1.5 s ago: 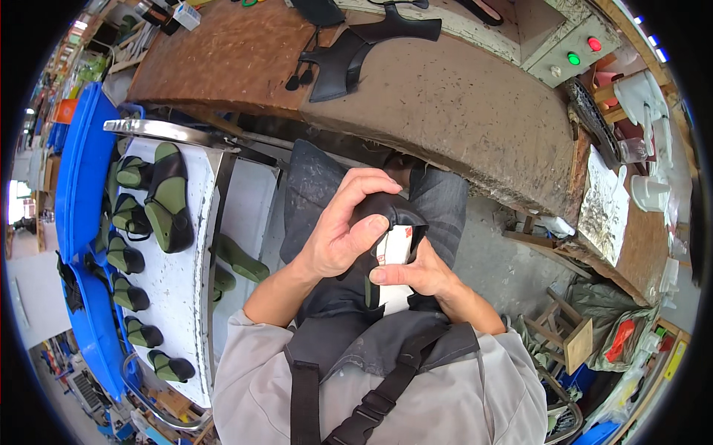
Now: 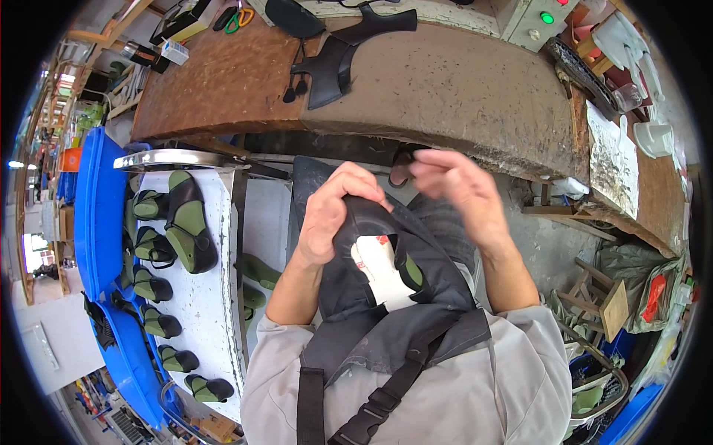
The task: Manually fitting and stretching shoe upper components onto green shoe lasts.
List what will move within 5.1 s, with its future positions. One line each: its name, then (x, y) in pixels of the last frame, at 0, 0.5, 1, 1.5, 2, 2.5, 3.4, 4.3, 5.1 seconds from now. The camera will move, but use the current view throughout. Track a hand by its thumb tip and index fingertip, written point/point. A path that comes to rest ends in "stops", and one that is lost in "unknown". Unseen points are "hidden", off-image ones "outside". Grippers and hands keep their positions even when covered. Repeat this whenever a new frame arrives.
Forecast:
green shoe last with fitted black upper: (379, 254) (392, 253) (398, 250) (396, 234) (405, 239) (418, 237) (400, 228) (474, 119) (464, 102)
left hand: (339, 208)/(381, 201) (342, 210)/(393, 211) (360, 198)/(402, 207) (366, 181)/(402, 193) (405, 233)/(413, 201) (409, 230)/(422, 181) (402, 253)/(393, 173) (480, 176)/(491, 66) (473, 162)/(490, 85)
right hand: (427, 197)/(405, 168) (418, 223)/(370, 175) (412, 227)/(382, 177) (405, 234)/(404, 177) (437, 251)/(398, 183) (427, 226)/(415, 167) (423, 264)/(387, 199) (479, 168)/(471, 73) (465, 116)/(439, 87)

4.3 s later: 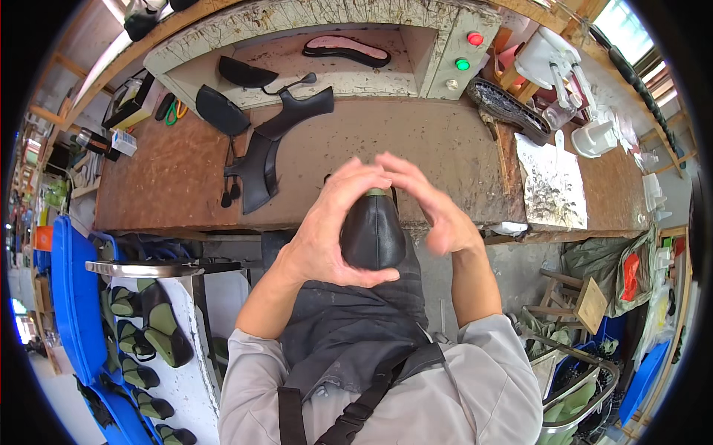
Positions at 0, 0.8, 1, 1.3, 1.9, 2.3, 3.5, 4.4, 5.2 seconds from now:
green shoe last with fitted black upper: (373, 231) (360, 219) (358, 225) (354, 223) (368, 235) (363, 279) (360, 266) (340, 316) (363, 315)
left hand: (390, 275)/(381, 179) (374, 275)/(385, 194) (372, 277)/(378, 204) (370, 266)/(376, 211) (404, 277)/(334, 203) (401, 311)/(319, 250) (336, 250)/(366, 254) (333, 351)/(340, 343) (349, 347)/(346, 354)
right hand: (391, 264)/(375, 171) (359, 240)/(339, 205) (353, 259)/(336, 211) (345, 240)/(336, 220) (380, 183)/(363, 204) (377, 236)/(366, 246) (355, 325)/(353, 314) (313, 262)/(311, 259) (366, 236)/(358, 238)

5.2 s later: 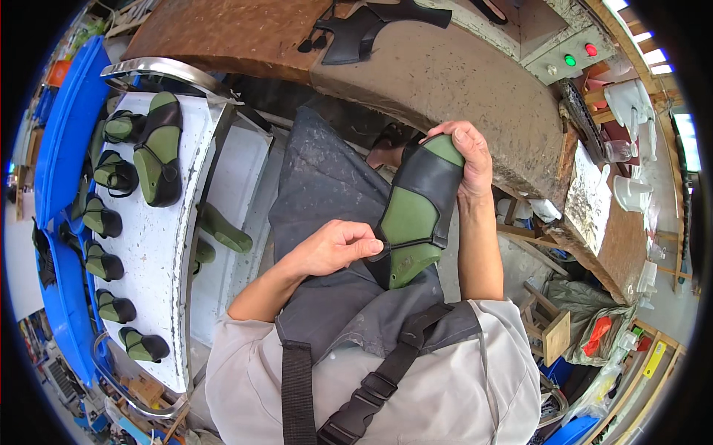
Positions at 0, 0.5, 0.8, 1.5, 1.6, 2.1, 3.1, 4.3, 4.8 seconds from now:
green shoe last with fitted black upper: (418, 211) (407, 215) (333, 165) (133, 280) stops
green shoe last: (225, 229) (225, 229) (225, 229) (225, 229) (246, 239) (267, 221) (416, 70) (392, 190) (402, 184)
pale insole with black rim: outside outside outside outside outside outside outside (415, 128) hidden
left hand: (382, 243)/(369, 255) (401, 257)/(393, 183) (329, 225)/(326, 164) (236, 239)/(222, 232) (235, 229)/(221, 235) (265, 240)/(260, 216) (391, 59)/(437, 67) (386, 166)/(410, 196) (394, 165)/(383, 171)
right hand: (458, 133)/(445, 133) (439, 129)/(438, 120) (416, 104)/(402, 91) (358, 151)/(351, 151) (349, 164)/(343, 165) (397, 124)/(392, 122) (484, 25)/(495, 18) (409, 148)/(405, 151) (417, 158)/(430, 157)

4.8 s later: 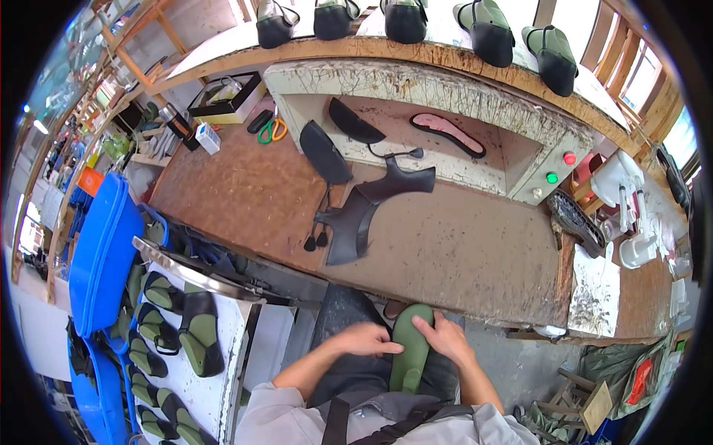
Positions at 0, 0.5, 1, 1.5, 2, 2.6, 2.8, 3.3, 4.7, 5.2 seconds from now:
green shoe last: (410, 348) (412, 346) (412, 346) (412, 346) (412, 346) (412, 346) (412, 346) (412, 346) (404, 357) (401, 359)
black shoe upper with strap and heel piece: (397, 184) (418, 211) (411, 265) (436, 272) (434, 266) (491, 346) (478, 362) (441, 363) (411, 338) (408, 341)
black shoe upper with strap and heel piece: (348, 226) (348, 226) (363, 227) (378, 197) (371, 187) stops
left hand: (399, 336)/(393, 339) (419, 218)/(422, 196) (343, 150)/(333, 151) (369, 124)/(350, 119) (442, 263)/(429, 238) (493, 348)/(501, 343) (483, 352)/(487, 354) (463, 348)/(476, 324) (392, 329)/(382, 318) (390, 330)/(386, 324)
right hand: (421, 324)/(434, 314) (419, 247)/(424, 215) (431, 269)/(443, 257) (450, 303)/(462, 289) (476, 275)/(492, 258) (553, 361)/(524, 296) (490, 398)/(471, 365) (463, 365)/(471, 340) (440, 323)/(438, 318) (434, 328)/(426, 337)

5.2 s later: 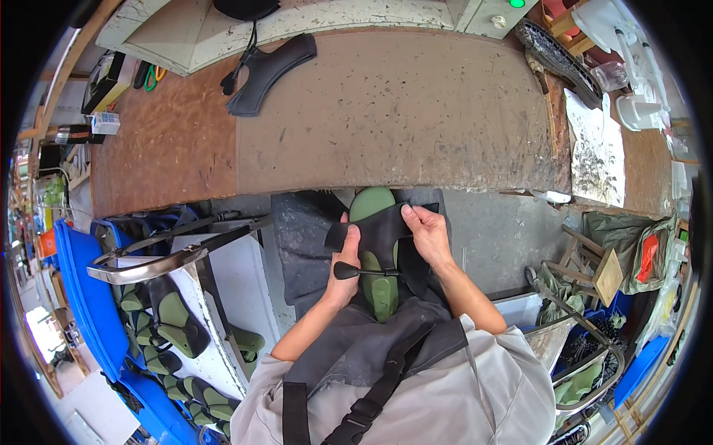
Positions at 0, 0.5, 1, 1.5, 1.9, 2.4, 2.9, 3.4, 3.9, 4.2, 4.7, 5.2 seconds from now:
green shoe last: (377, 256) (364, 265) (338, 343) (343, 339) (348, 334) (373, 314) (396, 344) (406, 360) (398, 365) (400, 350) (398, 343) (389, 362)
black shoe upper with strap and heel piece: (379, 231) (363, 245) (352, 357) (357, 362) (367, 359) (366, 317) (389, 346) (391, 371) (386, 371) (395, 348) (400, 337) (386, 358)
pale insole with black rim: hidden hidden (325, 307) (332, 312) (337, 309) (371, 255) (405, 308) (412, 345) (413, 358) (414, 330) (415, 319) (394, 349)
left hand: (350, 227)/(348, 216) (333, 234)/(356, 223) (307, 320)/(327, 287) (304, 336)/(337, 284) (317, 304)/(341, 280) (324, 283)/(343, 265) (365, 324)/(362, 313) (388, 356)/(383, 349) (397, 361)/(405, 333) (391, 322)/(397, 318) (373, 318)/(379, 320) (365, 338)/(403, 276)
right hand: (405, 208)/(399, 220) (393, 230)/(392, 235) (363, 357)/(367, 348) (371, 359)/(376, 351) (371, 357)/(378, 328) (363, 309)/(378, 259) (400, 322)/(407, 293) (440, 369)/(441, 334) (427, 379)/(435, 345) (443, 352)/(449, 312) (445, 340)/(443, 301) (417, 369)/(417, 332)

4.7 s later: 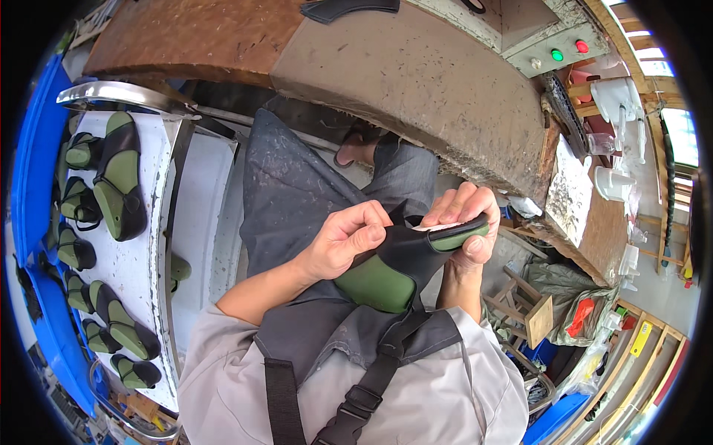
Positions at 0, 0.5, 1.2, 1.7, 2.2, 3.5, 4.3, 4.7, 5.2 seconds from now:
green shoe last: (401, 263) (400, 272) (393, 251) (330, 226) (324, 229) (343, 211) (310, 124) (347, 162) (360, 208)
black shoe upper with strap and heel piece: (407, 254) (390, 273) (390, 255) (336, 217) (331, 223) (336, 197) (265, 83) (370, 86) (344, 164)
pale insole with black rim: (437, 228) (420, 247) (417, 212) (319, 159) (314, 179) hidden hidden hidden (372, 202)
left hand: (377, 231)/(375, 242) (378, 238)/(410, 205) (379, 214)/(413, 183) (282, 146)/(329, 160) (258, 151)/(319, 179) (304, 155)/(338, 134) (215, 50)/(245, 41) (323, 59)/(367, 82) (372, 90)/(386, 123)
right hand: (471, 249)/(465, 217) (444, 273)/(449, 230) (420, 238)/(425, 201) (383, 180)/(366, 190) (364, 220)/(364, 231) (372, 235)/(350, 222) (380, 249)/(407, 209) (378, 192)/(396, 146) (331, 218)/(372, 167)

